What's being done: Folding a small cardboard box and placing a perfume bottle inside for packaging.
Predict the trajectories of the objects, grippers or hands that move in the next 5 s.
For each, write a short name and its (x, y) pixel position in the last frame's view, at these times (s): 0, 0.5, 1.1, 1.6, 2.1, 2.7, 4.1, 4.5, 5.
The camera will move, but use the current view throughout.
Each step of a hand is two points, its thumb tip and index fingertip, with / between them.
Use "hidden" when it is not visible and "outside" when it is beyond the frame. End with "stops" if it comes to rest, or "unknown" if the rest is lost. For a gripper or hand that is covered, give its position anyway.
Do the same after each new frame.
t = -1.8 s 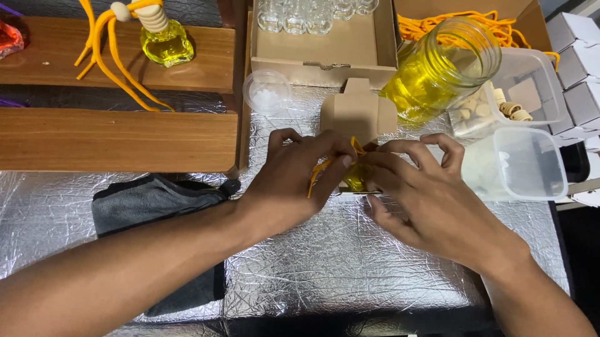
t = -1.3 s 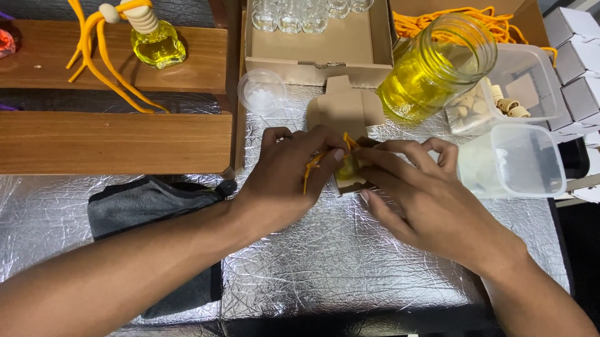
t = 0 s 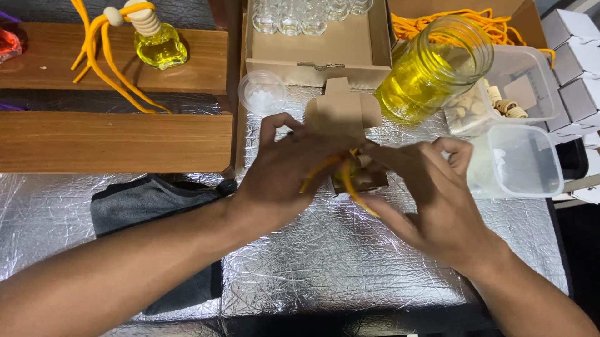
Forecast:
left hand: (340, 168)/(358, 144) (341, 164)/(353, 159) (345, 180)/(344, 178) (349, 187)/(349, 177) (347, 192)/(362, 157) (345, 195)/(354, 171) (344, 199)/(360, 167) stops
right hand: (355, 204)/(366, 161) (374, 186)/(372, 172) (376, 195)/(354, 179) (372, 204)/(362, 195) (363, 201)/(367, 197) (358, 203)/(371, 187) (362, 207)/(377, 175) (372, 209)/(377, 172) (371, 204)/(374, 172)

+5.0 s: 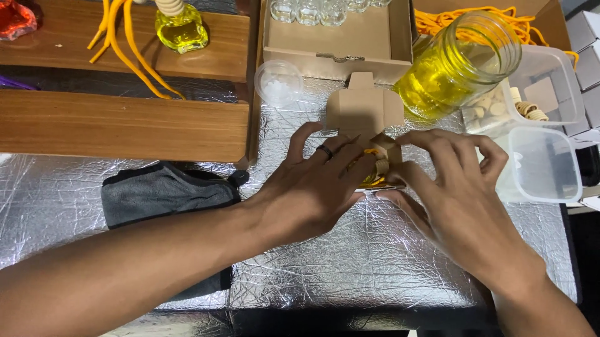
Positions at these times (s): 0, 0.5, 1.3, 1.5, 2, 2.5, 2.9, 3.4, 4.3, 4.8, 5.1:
small white cardboard box: (369, 163) (370, 162) (373, 163) (368, 167) (358, 172) (361, 168) (363, 169) (364, 169) (366, 176) (363, 178) (355, 157)
yellow perfume bottle with orange cord: (371, 169) (372, 170) (366, 168) (360, 169) (356, 176) (357, 170) (358, 167) (366, 167) (363, 184) (358, 185) (348, 164)
left hand: (359, 193)/(376, 161) (356, 186)/(378, 160) (303, 198)/(396, 181) (323, 202)/(388, 187) (346, 208)/(364, 206) (346, 199)/(382, 197) (359, 205)/(385, 177) (346, 176)/(367, 173) (381, 215)/(372, 171) (364, 217)/(374, 149) (362, 208)/(345, 123)
right hand: (384, 202)/(389, 169) (379, 199)/(400, 175) (380, 199)/(395, 171) (374, 212)/(389, 191) (369, 217)/(384, 206) (372, 211)/(381, 188) (383, 197)/(388, 182) (400, 196)/(383, 177) (375, 225)/(383, 151) (373, 219)/(386, 165) (374, 202)/(392, 144)

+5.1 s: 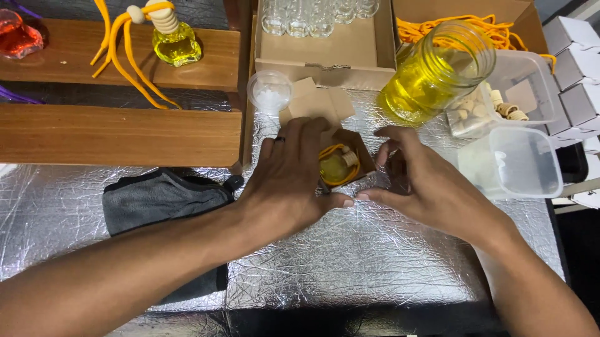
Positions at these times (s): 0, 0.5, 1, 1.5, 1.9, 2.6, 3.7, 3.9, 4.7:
small white cardboard box: (342, 159) (357, 150) (384, 125) (360, 116) (359, 131) (358, 142) (357, 139) (357, 139) (352, 157)
yellow perfume bottle with orange cord: (337, 166) (349, 154) (374, 134) (352, 126) (350, 141) (347, 153) (346, 144) (348, 146) (344, 159)
left hand: (351, 207)/(332, 127) (348, 181)/(348, 126) (355, 167)/(344, 86) (350, 148)/(341, 91) (322, 118)/(333, 118) (327, 126)/(335, 96) (327, 121)/(339, 111) (326, 124)/(345, 108) (342, 129)/(339, 135)
right hand: (363, 201)/(378, 146) (365, 188)/(377, 132) (372, 180)/(428, 120) (378, 156)/(389, 106) (406, 129)/(383, 117) (397, 143)/(399, 104) (397, 141)/(382, 114) (402, 135)/(391, 123) (402, 135)/(371, 137)

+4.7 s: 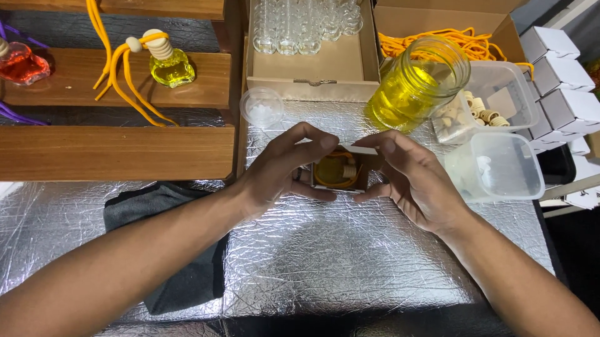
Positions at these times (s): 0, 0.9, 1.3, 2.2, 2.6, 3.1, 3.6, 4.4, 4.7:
yellow perfume bottle with orange cord: (334, 169) (337, 181) (337, 171) hidden hidden hidden hidden hidden hidden
left hand: (330, 142)/(329, 147) (331, 139)/(336, 159) (331, 143)/(339, 146) (335, 154)/(350, 136) (340, 165)/(352, 138) (337, 164)/(349, 137) (337, 171)/(347, 140) (325, 158)/(334, 143) (328, 162)/(347, 135)
right hand: (387, 145)/(360, 148) (384, 144)/(374, 169) (376, 156)/(365, 147) (357, 163)/(354, 141) (355, 166)/(350, 141) (353, 165)/(349, 143) (354, 175)/(345, 153) (355, 177)/(348, 148) (357, 174)/(349, 149)

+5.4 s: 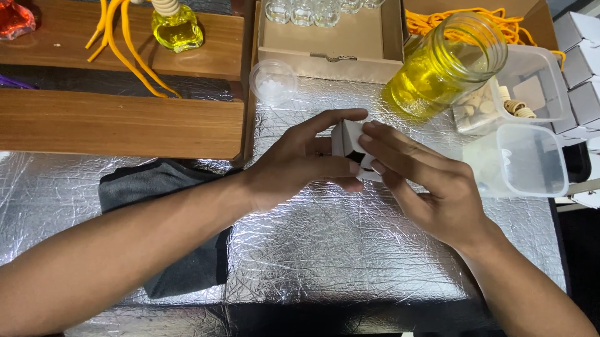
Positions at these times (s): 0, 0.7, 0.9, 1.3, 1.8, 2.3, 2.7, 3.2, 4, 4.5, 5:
small white cardboard box: (356, 150) (349, 151) (340, 148) (350, 146) (354, 154) (366, 152) (363, 152) (366, 138) (363, 136) (379, 122) (425, 155)
left hand: (355, 173)/(367, 116) (349, 179)/(362, 126) (348, 174)/(358, 128) (338, 167)/(357, 115) (350, 149)/(364, 121) (362, 160)/(374, 130) (363, 155)/(359, 144) (349, 137)/(345, 104) (346, 140)/(333, 80) (352, 142)/(346, 77) (360, 151)/(365, 104)
right hand: (378, 171)/(366, 141) (356, 191)/(351, 149) (344, 196)/(342, 152) (356, 190)/(355, 141) (367, 189)/(355, 146) (377, 177)/(373, 135) (372, 169)/(376, 138) (380, 164)/(392, 128) (366, 167)/(392, 102) (359, 163)/(414, 84) (397, 183)/(466, 131)

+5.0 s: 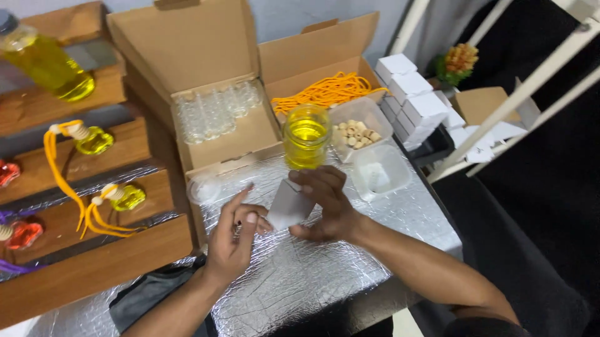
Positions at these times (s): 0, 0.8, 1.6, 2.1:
small white cardboard box: (291, 205) (549, 121) (437, 89) (433, 89)
left hand: (253, 219)/(249, 188) (289, 239)/(297, 237) (248, 259)/(249, 266) (274, 225)/(288, 230)
right hand: (288, 225)/(300, 187) (532, 120)/(574, 115) (426, 96)/(452, 75) (422, 95)/(433, 79)

